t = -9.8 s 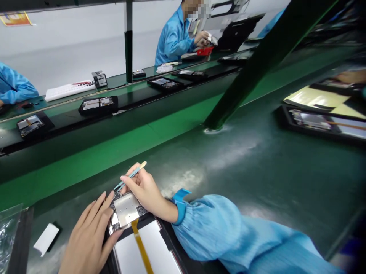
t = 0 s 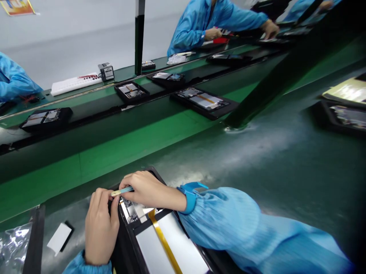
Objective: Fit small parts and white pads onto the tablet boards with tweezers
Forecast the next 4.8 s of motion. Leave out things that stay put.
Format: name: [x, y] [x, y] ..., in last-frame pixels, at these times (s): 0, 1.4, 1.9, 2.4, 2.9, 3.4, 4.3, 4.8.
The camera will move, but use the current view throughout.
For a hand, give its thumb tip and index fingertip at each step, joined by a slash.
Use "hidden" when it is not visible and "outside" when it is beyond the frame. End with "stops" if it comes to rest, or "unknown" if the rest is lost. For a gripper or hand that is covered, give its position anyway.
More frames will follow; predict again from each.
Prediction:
light blue tweezers with yellow end: [122, 191] [125, 191] [125, 191] [125, 190] [123, 187] [124, 183] [123, 192] [123, 197]

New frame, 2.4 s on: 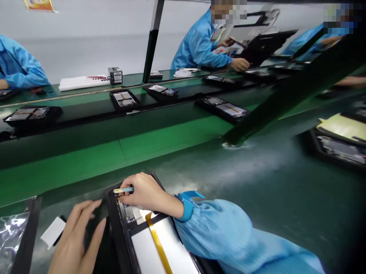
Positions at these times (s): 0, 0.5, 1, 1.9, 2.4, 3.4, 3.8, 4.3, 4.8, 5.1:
light blue tweezers with yellow end: [124, 190] [123, 187] [125, 183] [123, 192] [122, 197] [120, 209] [119, 213] [134, 231] [133, 226] [138, 180]
small white sheet of pads: [54, 231] [54, 231] [54, 231] [54, 231] [54, 231] [60, 229] [78, 228] [94, 245] [95, 244] [88, 226]
left hand: [108, 215]/[105, 198] [116, 196]/[116, 186] [117, 195]/[116, 186] [117, 195]/[116, 186] [116, 196]/[116, 188] [55, 232]/[52, 230] [75, 228]/[74, 225] [85, 243]/[85, 233] [85, 245]/[86, 235] [83, 230]/[81, 216]
right hand: [124, 196]/[119, 194] [124, 196]/[121, 194] [123, 195]/[120, 192] [122, 195]/[122, 192] [123, 198]/[118, 193] [115, 195]/[112, 222] [107, 226]/[110, 222] [112, 238]/[110, 242] [112, 233]/[111, 239] [124, 188]/[133, 186]

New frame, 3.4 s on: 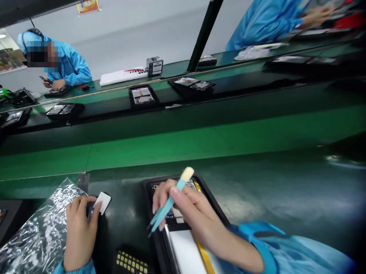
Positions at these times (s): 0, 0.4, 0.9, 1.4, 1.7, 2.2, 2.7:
light blue tweezers with yellow end: [170, 201] [165, 205] [184, 227] [181, 222] [188, 177] [195, 174] [197, 174]
small white sheet of pads: [102, 202] [118, 207] [135, 225] [135, 225] [126, 207] [124, 203] [124, 203]
left hand: [100, 203]/[96, 201] [115, 206]/[114, 203] [127, 221]/[126, 212] [126, 222]/[127, 214] [123, 209]/[121, 197] [173, 219]/[168, 198] [171, 216]/[172, 196]
right hand: [165, 186]/[159, 210] [152, 213]/[155, 210] [155, 226]/[158, 228] [155, 221]/[158, 226] [171, 182]/[179, 182] [182, 174]/[187, 176] [181, 174]/[188, 176]

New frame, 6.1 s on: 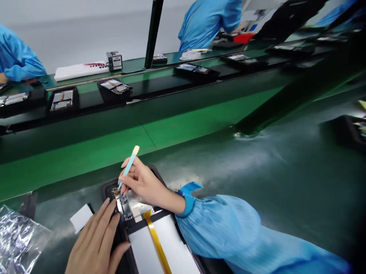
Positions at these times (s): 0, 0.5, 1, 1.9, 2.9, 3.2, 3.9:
light blue tweezers with yellow end: [129, 167] [128, 168] [128, 168] [128, 169] [128, 168] [139, 155] hidden
open tablet in black tray: [152, 228] [152, 228] [152, 228] [152, 228] [152, 228] [152, 228] [148, 195]
left hand: [128, 245]/[119, 216] [122, 232]/[120, 214] [121, 232]/[120, 215] [118, 229]/[120, 219] [118, 226]/[120, 220] [119, 228]/[118, 214] [148, 229]/[157, 211]
right hand: [118, 178]/[122, 169] [120, 179]/[122, 170] [119, 180]/[122, 171] [120, 180]/[123, 173] [118, 179]/[125, 172] [131, 155]/[138, 153] unknown

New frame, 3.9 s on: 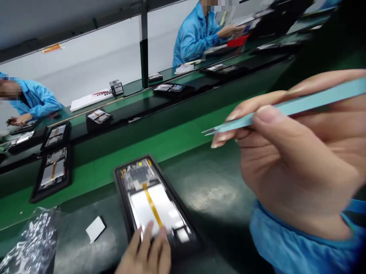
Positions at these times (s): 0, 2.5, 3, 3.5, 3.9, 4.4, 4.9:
light blue tweezers with yellow end: [292, 108] [140, 233] [144, 249] [140, 204] [135, 168] stops
open tablet in black tray: [152, 207] [137, 137] stops
small white sheet of pads: [95, 228] hidden hidden [107, 248] hidden hidden hidden
right hand: [237, 109]/[292, 94] [121, 248]/[121, 246] [120, 265]/[118, 267] [124, 210]/[133, 207] [127, 167]/[132, 169] [124, 164]/[129, 167] [124, 164]/[131, 167]

